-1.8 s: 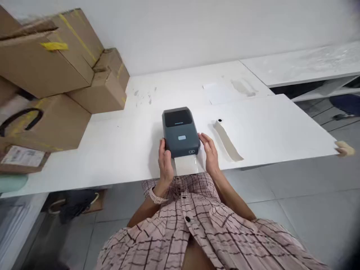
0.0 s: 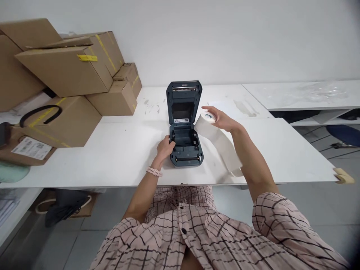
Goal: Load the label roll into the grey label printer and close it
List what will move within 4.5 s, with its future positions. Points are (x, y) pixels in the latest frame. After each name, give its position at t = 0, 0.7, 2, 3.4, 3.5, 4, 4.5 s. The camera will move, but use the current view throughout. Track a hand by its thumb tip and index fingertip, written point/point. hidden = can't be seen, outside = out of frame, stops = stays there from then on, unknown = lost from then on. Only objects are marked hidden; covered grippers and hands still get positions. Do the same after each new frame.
grey label printer with hinged lid: (184, 129) (185, 127) (184, 127) (184, 127) (184, 128) (184, 129) (186, 142)
large wide white label roll: (207, 120) (205, 127) stops
small narrow white paper roll: (223, 136) (223, 136) (182, 143) stops
left hand: (172, 142)/(173, 138) (172, 143)/(173, 139) (174, 142)/(173, 136) (179, 141)/(172, 135) (181, 147)/(171, 139) (181, 162)/(173, 149) (178, 150)/(166, 142)
right hand: (206, 126)/(201, 109) (210, 130)/(208, 114) (186, 153)/(180, 152) (188, 164)/(181, 159) (192, 157)/(186, 150) (208, 75)/(191, 81) (195, 150)/(205, 135)

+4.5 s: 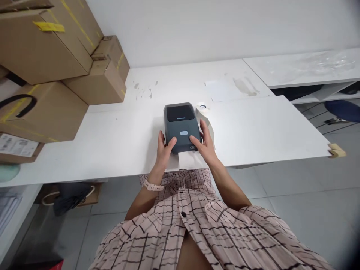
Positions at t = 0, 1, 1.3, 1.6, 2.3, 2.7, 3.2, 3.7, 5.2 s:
grey label printer with hinged lid: (182, 128) (182, 129) (181, 127) (181, 127) (179, 112) (179, 108) (179, 110) (179, 111) (179, 108)
large wide white label roll: (202, 110) (202, 110) (202, 110) (202, 110) (202, 110) (202, 110) (202, 110) (202, 110) (180, 125)
small narrow white paper roll: (180, 129) (180, 129) (180, 129) (180, 129) (180, 129) (179, 128) (179, 131) (225, 121) hidden
right hand: (192, 136)/(201, 119) (192, 137)/(199, 123) (181, 140)/(178, 127) (188, 147)/(190, 132) (182, 85)/(198, 55) (180, 115)/(172, 110) (183, 132)/(175, 128) (225, 126)/(223, 119) (179, 134)/(175, 124)

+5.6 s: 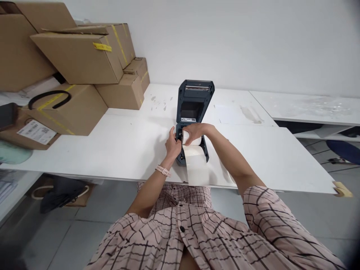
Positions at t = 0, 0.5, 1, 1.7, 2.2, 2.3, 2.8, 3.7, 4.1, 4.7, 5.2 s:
grey label printer with hinged lid: (192, 122) (191, 124) (192, 125) (194, 137) (192, 141) (192, 141) (193, 141) (194, 140) (195, 138) (193, 140) (192, 126)
left hand: (179, 142)/(174, 127) (179, 140)/(175, 128) (189, 150)/(176, 139) (192, 159)/(178, 144) (184, 145)/(177, 136) (185, 146)/(179, 137) (183, 160)/(178, 158) (182, 154)/(176, 142) (186, 156)/(183, 140) unknown
right hand: (187, 145)/(185, 136) (187, 162)/(185, 151) (192, 159)/(189, 151) (220, 120)/(206, 114) (203, 151)/(208, 141) (203, 152)/(209, 141) (203, 153)/(208, 140) (203, 153)/(204, 143) (205, 157)/(206, 141) (211, 157)/(210, 145) (204, 107)/(222, 88)

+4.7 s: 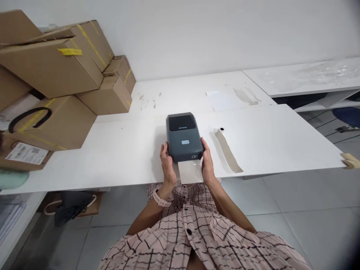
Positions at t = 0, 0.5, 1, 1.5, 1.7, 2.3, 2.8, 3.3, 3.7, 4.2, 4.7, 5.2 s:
grey label printer with hinged lid: (184, 137) (181, 122) (182, 120) (182, 118) (181, 117) (182, 122) (182, 121) (182, 120) (181, 120) (181, 121) (182, 123) (184, 137)
large wide white label roll: (182, 132) (182, 132) (182, 132) (183, 134) (191, 127) (205, 120) stops
small narrow white paper roll: (221, 131) (221, 131) (221, 131) (221, 131) (221, 131) (221, 131) (215, 125) (181, 138) stops
right hand: (205, 151)/(203, 139) (187, 100)/(204, 76) (184, 110)/(183, 94) (183, 142)/(168, 122) (193, 137)/(177, 112) (210, 121)/(209, 105) (211, 134)/(200, 127) (183, 139)/(176, 134) (190, 155)/(181, 155) (191, 157)/(183, 153) (209, 83)/(192, 77) (196, 144)/(201, 133)

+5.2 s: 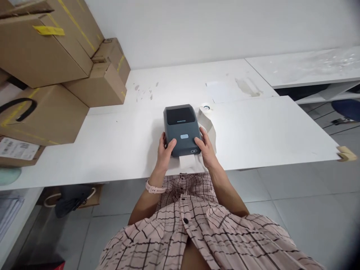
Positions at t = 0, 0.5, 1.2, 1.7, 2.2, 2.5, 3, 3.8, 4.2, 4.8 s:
grey label printer with hinged lid: (182, 130) (182, 131) (181, 132) (183, 129) (178, 114) (179, 112) (180, 113) (179, 114) (180, 114) (181, 110)
large wide white label roll: (205, 111) (205, 111) (205, 111) (205, 111) (205, 111) (205, 111) (205, 111) (205, 111) (211, 109) (181, 126)
small narrow white paper roll: (180, 130) (180, 130) (180, 130) (180, 130) (180, 130) (181, 129) (181, 133) (223, 128) stops
left hand: (175, 138)/(167, 129) (172, 158)/(172, 159) (172, 158)/(175, 166) (157, 136)/(157, 122) (174, 132)/(163, 119) (173, 132)/(166, 120) (169, 133)/(160, 119) stops
right hand: (195, 137)/(200, 126) (195, 138)/(198, 127) (183, 146)/(184, 128) (205, 137)/(206, 114) (179, 78)/(179, 54) (181, 128)/(179, 129) (186, 136)/(172, 130) (223, 122)/(221, 107) (208, 113)/(206, 105) (181, 135)/(175, 124)

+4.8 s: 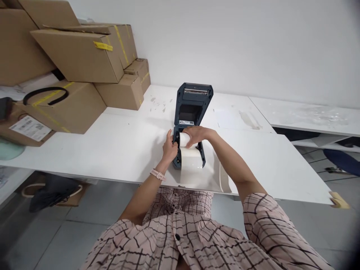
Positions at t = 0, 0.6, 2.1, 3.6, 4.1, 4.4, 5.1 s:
grey label printer with hinged lid: (191, 125) (189, 128) (190, 144) (190, 142) (192, 144) (193, 143) (190, 127)
left hand: (177, 144)/(170, 129) (177, 142)/(174, 130) (180, 150)/(177, 142) (170, 164)/(172, 169) (174, 160)/(170, 149) (173, 157)/(171, 145) (177, 144)/(176, 133)
right hand: (186, 148)/(183, 137) (186, 168)/(182, 158) (200, 156)/(205, 144) (187, 155)/(185, 149) (203, 164)/(209, 151) (212, 159)/(210, 146) (199, 99)/(209, 80)

